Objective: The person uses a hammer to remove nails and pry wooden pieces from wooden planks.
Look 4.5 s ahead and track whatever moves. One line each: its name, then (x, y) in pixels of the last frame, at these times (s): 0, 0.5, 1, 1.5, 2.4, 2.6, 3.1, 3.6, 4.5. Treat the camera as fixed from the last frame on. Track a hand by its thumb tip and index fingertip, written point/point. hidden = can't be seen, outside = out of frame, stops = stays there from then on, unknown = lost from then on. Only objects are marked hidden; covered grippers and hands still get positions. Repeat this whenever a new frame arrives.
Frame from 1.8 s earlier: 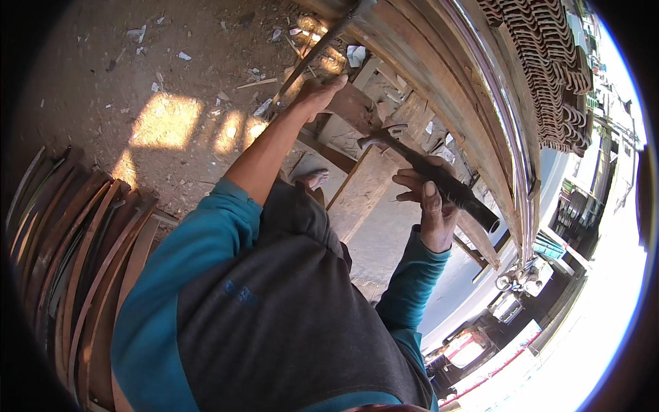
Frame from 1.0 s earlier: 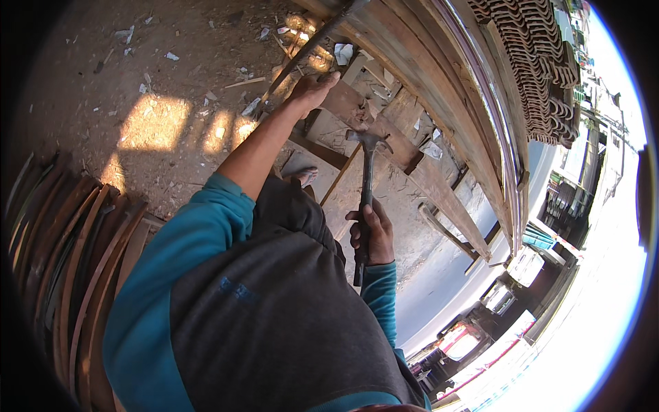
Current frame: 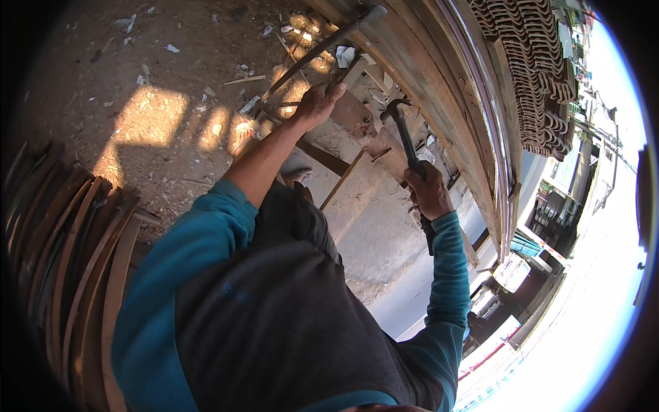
claw hammer: (411, 154) (421, 153) (419, 159) (473, 155) (418, 151) (539, 250) (577, 283) (575, 209) (407, 155)
left hand: (345, 84)/(338, 89) (347, 84)/(340, 90) (346, 85)/(338, 93) (351, 79)/(337, 89) (357, 83)/(340, 81) (352, 79)/(336, 81) (353, 79)/(337, 83) (352, 77)/(336, 81) (358, 83)/(345, 78)
right hand: (407, 170)/(411, 178) (417, 165)/(421, 179) (406, 171)/(409, 184) (430, 170)/(435, 169) (409, 181)/(422, 184) (478, 217)/(468, 197) (557, 249)/(531, 213) (534, 207)/(509, 188) (407, 184)/(416, 187)

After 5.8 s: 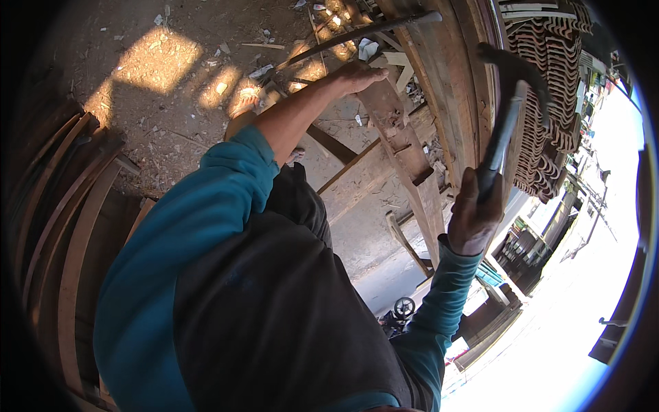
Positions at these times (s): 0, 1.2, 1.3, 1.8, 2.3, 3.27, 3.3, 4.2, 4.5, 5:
claw hammer: (498, 142) (532, 148) (593, 267) (395, 171) (341, 211) (376, 237) (377, 233) (314, 264) (355, 271) (392, 249)
left hand: (388, 73)/(374, 82) (391, 71)/(379, 79) (392, 70)/(379, 79) (382, 74)/(371, 78) (366, 65)/(352, 62) (243, 154)/(235, 148) (239, 156)/(231, 150) (300, 201)/(294, 188) (338, 234)/(332, 221) (378, 268)/(371, 259)
right hand: (471, 170)/(475, 177) (495, 174)/(493, 182) (569, 219)/(549, 208) (383, 197)/(392, 206) (324, 236)/(328, 240) (352, 247)/(348, 247) (354, 239)/(351, 240) (302, 268)/(294, 268) (341, 277)/(333, 275) (382, 261)/(374, 256)

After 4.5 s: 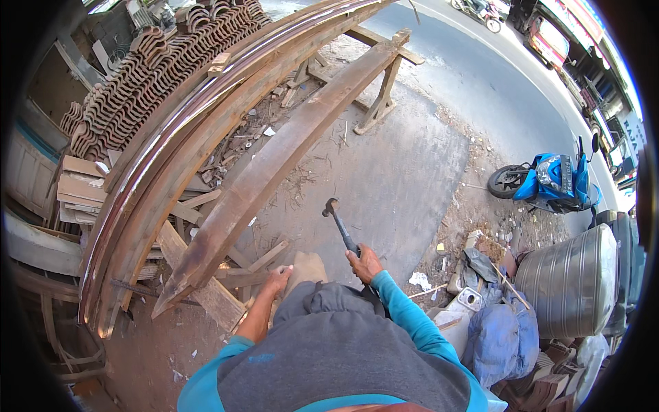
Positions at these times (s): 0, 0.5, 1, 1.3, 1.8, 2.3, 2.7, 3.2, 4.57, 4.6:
claw hammer: (342, 229) (309, 179) (364, 131) (388, 101) (384, 80) (386, 80) (390, 66) (400, 65) (387, 33) (388, 30)
left hand: (293, 267)/(290, 269) (314, 208)/(313, 216) (331, 85)/(317, 76) (339, 93)/(322, 79) (336, 97)/(324, 95) (334, 103)/(322, 99) (350, 76)/(339, 68) (345, 78)/(338, 87) (349, 76)/(343, 80) (348, 77)/(342, 80)
right hand: (347, 252)/(355, 257) (321, 192)/(331, 195) (369, 143)/(375, 153) (398, 111)/(403, 119) (393, 89)/(400, 92) (399, 82)/(402, 90) (402, 68)/(404, 74) (415, 71)/(413, 68) (383, 21)/(386, 26) (383, 19)/(386, 23)

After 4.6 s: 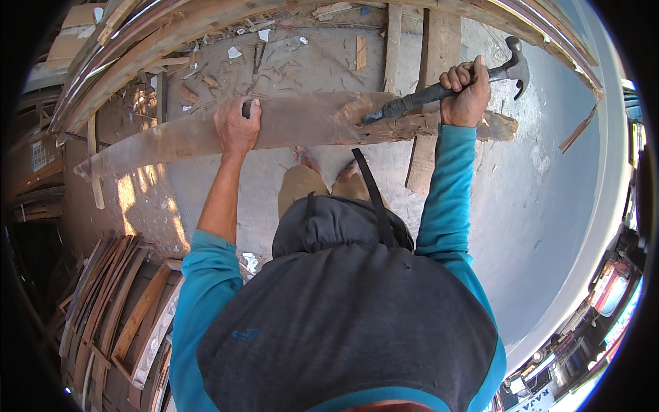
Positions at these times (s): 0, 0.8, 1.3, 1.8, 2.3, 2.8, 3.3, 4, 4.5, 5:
claw hammer: (451, 88) (426, 96) (370, 120) (463, 121) (466, 157) (424, 194) (447, 169) (499, 169) (516, 150) (338, 125)
short wooden block: (116, 19) (116, 19) (116, 19) (116, 19) (130, 11) (106, 12) (239, 109) (384, 129) (381, 122) (389, 128)
left hand: (254, 102)/(245, 99) (262, 104)/(252, 102) (265, 106)/(256, 104) (147, 54)/(138, 48) (125, 29)/(109, 24) (110, 32)/(99, 40) (222, 149)/(256, 129) (388, 171)/(364, 151) (402, 160)/(371, 151) (408, 160)/(376, 152)
right hand: (479, 60)/(470, 74) (412, 68)/(409, 86) (348, 107)/(351, 104) (496, 87)/(477, 105) (441, 126)/(438, 135) (408, 188)/(401, 198) (436, 186)/(436, 183) (499, 171)/(495, 156) (592, 149)/(572, 131) (212, 81)/(256, 76)

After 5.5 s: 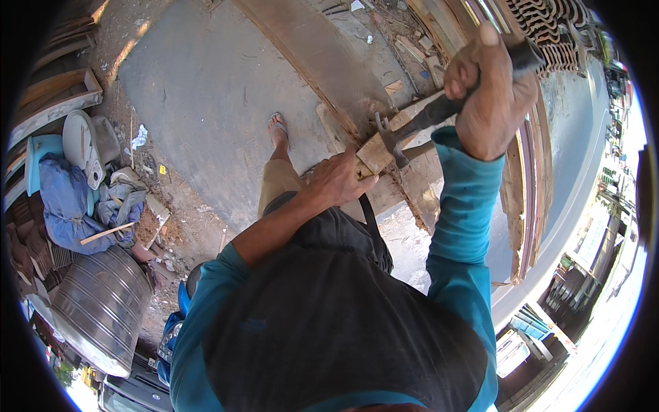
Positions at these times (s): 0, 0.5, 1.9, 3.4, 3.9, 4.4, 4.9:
claw hammer: (438, 110) (459, 127) (496, 247) (399, 211) (396, 198) (343, 156) (271, 113)
short wooden block: (383, 147) (388, 149) (381, 162) (419, 182) (423, 170) (344, 95) (283, 79)
left hand: (370, 181)/(351, 154) (376, 181)/(352, 157) (348, 188)/(338, 150) (375, 179)/(389, 144) (335, 71)/(343, 58) outside outside
right hand: (465, 28)/(460, 41) (502, 66)/(492, 83) (542, 277)/(523, 281) (439, 191)/(440, 184) (434, 185)/(430, 189) (335, 116)/(355, 130) (266, 95)/(283, 107)

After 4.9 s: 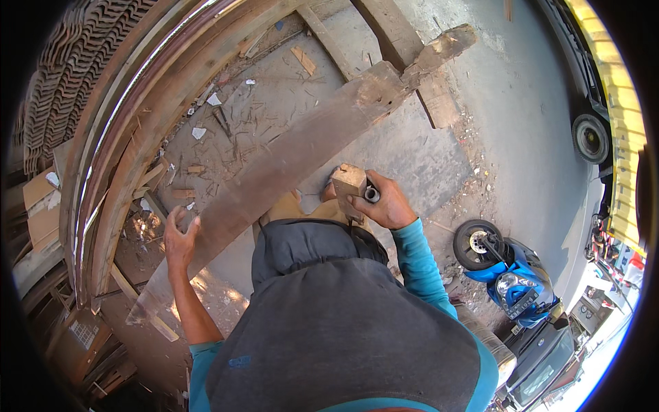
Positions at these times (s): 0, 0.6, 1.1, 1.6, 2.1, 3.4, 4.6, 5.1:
claw hammer: (370, 194) (314, 223) (305, 223) (299, 205) (329, 201) (517, 88) (477, 86) (426, 31)
short wooden block: (349, 190) (292, 219) (287, 220) (278, 199) (307, 193) (315, 90) (312, 78) (310, 79)
long notched wooden beam: (263, 177) (263, 177) (235, 216) (212, 212) (225, 204) (263, 171) stops
left hand: (196, 220)/(178, 208) (179, 223)/(171, 216) (195, 252)/(196, 232) (192, 257)/(173, 240) (187, 260)/(163, 241) (334, 124)/(316, 115) (329, 100)/(303, 102) (326, 103)/(300, 105)
right hand: (355, 199)/(363, 182) (292, 226)/(305, 207) (283, 224)/(302, 210) (276, 206)/(292, 191) (306, 201)/(322, 187) (572, 116)/(533, 91) (440, 82)/(457, 81) (389, 42)/(402, 38)

